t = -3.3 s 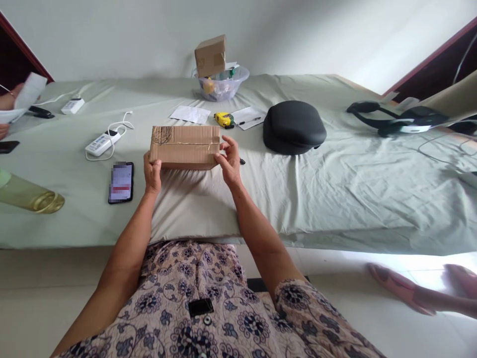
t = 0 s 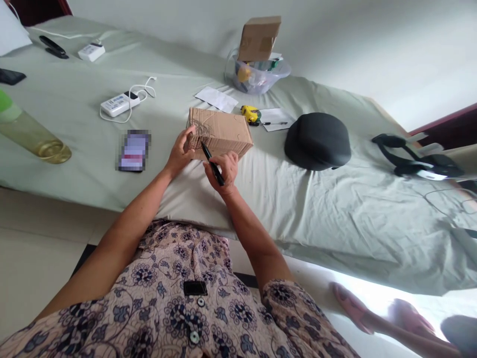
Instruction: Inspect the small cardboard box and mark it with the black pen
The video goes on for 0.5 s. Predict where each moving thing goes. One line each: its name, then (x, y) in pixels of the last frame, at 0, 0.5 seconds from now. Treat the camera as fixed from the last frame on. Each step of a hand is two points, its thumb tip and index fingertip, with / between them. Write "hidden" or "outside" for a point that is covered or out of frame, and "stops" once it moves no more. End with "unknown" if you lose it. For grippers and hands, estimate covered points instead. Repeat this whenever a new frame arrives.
left hand: (199, 147)/(195, 128) (178, 133)/(191, 125)

